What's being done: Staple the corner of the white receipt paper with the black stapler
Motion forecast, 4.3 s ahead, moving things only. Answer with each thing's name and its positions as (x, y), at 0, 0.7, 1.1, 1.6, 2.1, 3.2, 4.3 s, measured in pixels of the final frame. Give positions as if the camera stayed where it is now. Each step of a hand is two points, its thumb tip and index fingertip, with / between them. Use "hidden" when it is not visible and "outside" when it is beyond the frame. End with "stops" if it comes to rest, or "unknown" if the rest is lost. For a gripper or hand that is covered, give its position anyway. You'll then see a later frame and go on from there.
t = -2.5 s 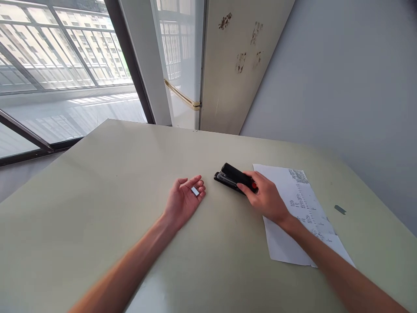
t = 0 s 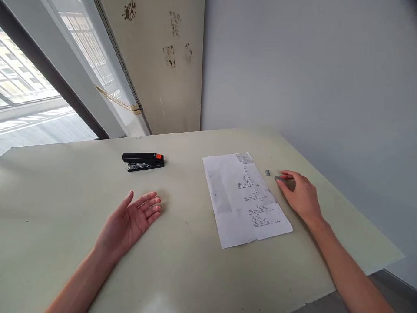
black stapler: (143, 161) (143, 161) (143, 161) (143, 161) (143, 161) (184, 172) (217, 203)
white printed receipt paper: (243, 198) (223, 211) (195, 235) (170, 239) (138, 242) (132, 240) (132, 240)
longer strip of staples: (280, 177) (236, 192) (203, 209) (153, 219) stops
left hand: (139, 196)/(153, 193) (147, 198)/(156, 200) (173, 223)/(174, 207) (154, 224)/(159, 205) (119, 223)/(130, 205) (184, 174)/(178, 168) (198, 215)/(198, 208)
right hand: (280, 180)/(282, 174) (237, 200)/(236, 188) (214, 221)/(209, 204) (221, 213)/(218, 206) (219, 212)/(215, 207) (228, 183)/(225, 184) (232, 183)/(226, 186)

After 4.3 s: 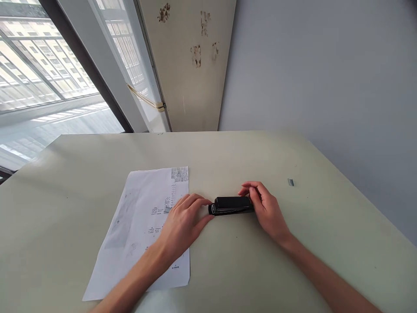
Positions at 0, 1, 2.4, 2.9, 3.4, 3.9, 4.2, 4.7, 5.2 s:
black stapler: (232, 205) (233, 207) (234, 206) (234, 206) (234, 206) (234, 208) (235, 222) (231, 236) (232, 225)
longer strip of staples: (167, 210) hidden (192, 205) (198, 208) (200, 209) (201, 211) (211, 235) hidden hidden
left hand: (212, 214)/(212, 207) (195, 212)/(197, 207) (191, 206)/(196, 203) (198, 210)/(202, 209) (200, 211)/(204, 209) (194, 214)/(198, 212) (209, 242)/(208, 239) (220, 248)/(213, 233) (198, 219)/(194, 206)
right hand: (251, 186)/(243, 189) (233, 210)/(232, 202) (233, 209)/(234, 202) (233, 210)/(232, 202) (232, 210)/(232, 202) (233, 211)/(234, 204) (234, 228)/(233, 219) (228, 245)/(227, 233) (229, 233)/(229, 221)

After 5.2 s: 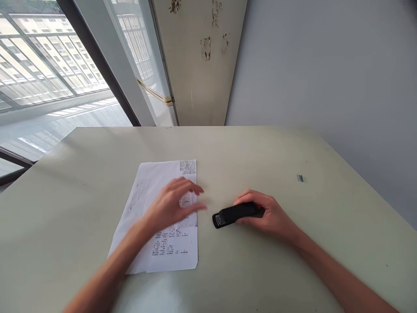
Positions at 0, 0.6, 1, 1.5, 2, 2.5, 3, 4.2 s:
black stapler: (238, 214) (242, 204) (242, 204) (244, 202) (238, 204) (234, 202) stops
white printed receipt paper: (161, 214) (164, 223) (171, 245) (192, 252) (198, 250) (216, 257) stops
left hand: (206, 207)/(202, 195) (176, 166)/(166, 171) (191, 180)/(181, 185) (198, 185)/(191, 185) (207, 239)/(214, 214) (217, 244)/(223, 218) (220, 245)/(225, 219) (221, 243)/(225, 217)
right hand: (235, 221)/(236, 210) (239, 209)/(242, 201) (238, 208)/(242, 202) (237, 207)/(240, 199) (236, 178)/(230, 179) (224, 182)/(222, 182) (223, 184)/(221, 182) (225, 185)/(223, 182)

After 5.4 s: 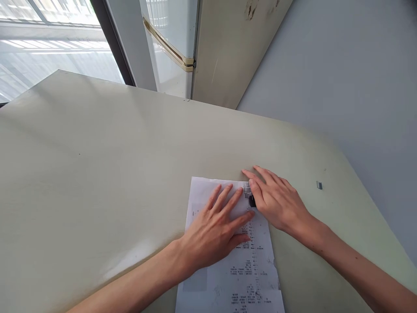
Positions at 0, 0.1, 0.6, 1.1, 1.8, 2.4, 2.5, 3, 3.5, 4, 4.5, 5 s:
black stapler: (255, 201) (254, 202) (252, 199) (261, 199) (273, 195) (271, 179) (271, 178) (271, 179) (272, 181) (262, 172) (192, 129) (192, 127)
white printed receipt paper: (229, 246) (229, 246) (229, 246) (229, 246) (199, 246) (191, 231) (189, 229) (189, 232) (196, 235) (195, 234) (206, 232) (206, 233)
left hand: (248, 238)/(255, 213) (248, 238)/(255, 213) (248, 237)/(256, 215) (246, 240)/(251, 217) (212, 202)/(215, 184) (197, 177)/(180, 172) (196, 176)/(181, 167) (189, 173)/(179, 174) (181, 166)/(174, 171) (179, 164)/(172, 171) (191, 169)/(186, 176) (191, 168)/(185, 175)
right hand: (253, 181)/(245, 172) (253, 181)/(244, 171) (252, 180)/(244, 170) (258, 177)/(243, 174) (275, 201)/(271, 190) (276, 183)/(271, 174) (276, 184)/(272, 173) (276, 185)/(272, 175) (272, 186)/(271, 176) (261, 177)/(261, 171) (192, 131)/(193, 126) (192, 131)/(194, 126)

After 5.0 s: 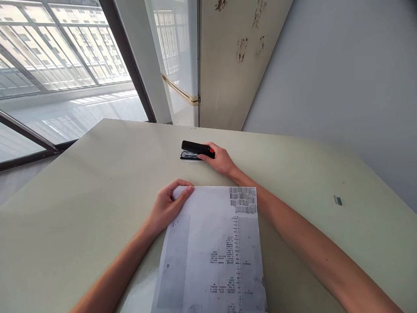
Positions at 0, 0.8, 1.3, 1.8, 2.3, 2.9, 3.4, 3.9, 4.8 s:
black stapler: (197, 151) (267, 195) (343, 249) (365, 258) (263, 216) (231, 212) (228, 211) (231, 215) (265, 251)
white printed receipt paper: (212, 250) (192, 242) (245, 239) (308, 221) (308, 226) stops
longer strip of staples: hidden hidden hidden hidden hidden hidden (196, 213) (197, 212) (209, 213)
left hand: (195, 188)/(191, 194) (178, 178)/(174, 181) (233, 225)/(236, 198) (297, 210)/(294, 189) (245, 227)/(241, 210) (216, 222)/(217, 199) (170, 173)/(189, 181) (191, 186)/(204, 188) (206, 194)/(215, 199)
right hand: (197, 155)/(200, 149) (270, 201)/(267, 193) (354, 264)/(346, 245) (382, 273)/(365, 253) (265, 221)/(259, 209) (256, 202)/(244, 199) (254, 205)/(241, 200) (235, 219)/(235, 210) (278, 246)/(263, 235)

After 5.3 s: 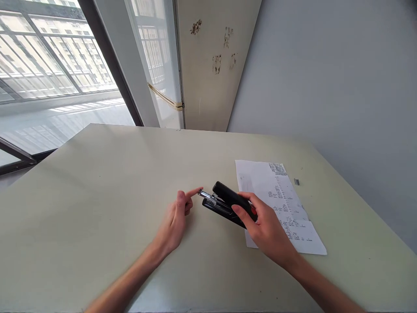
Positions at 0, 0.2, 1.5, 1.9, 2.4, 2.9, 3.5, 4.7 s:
black stapler: (229, 205) (216, 196) (179, 145) stops
longer strip of staples: (185, 200) (185, 201) (246, 195) (313, 184) (309, 188) stops
left hand: (186, 193)/(204, 194) (179, 186)/(198, 189) (234, 179)/(250, 184) (173, 170)/(172, 163) (167, 153)/(169, 151) (173, 153)/(173, 148) (188, 168)/(190, 169) (196, 174)/(195, 178)
right hand: (234, 203)/(231, 200) (221, 198)/(222, 195) (255, 199)/(252, 196) (319, 187)/(317, 189) (316, 207)/(312, 200) (291, 212)/(286, 204) (264, 180)/(261, 181) (265, 182)/(261, 184)

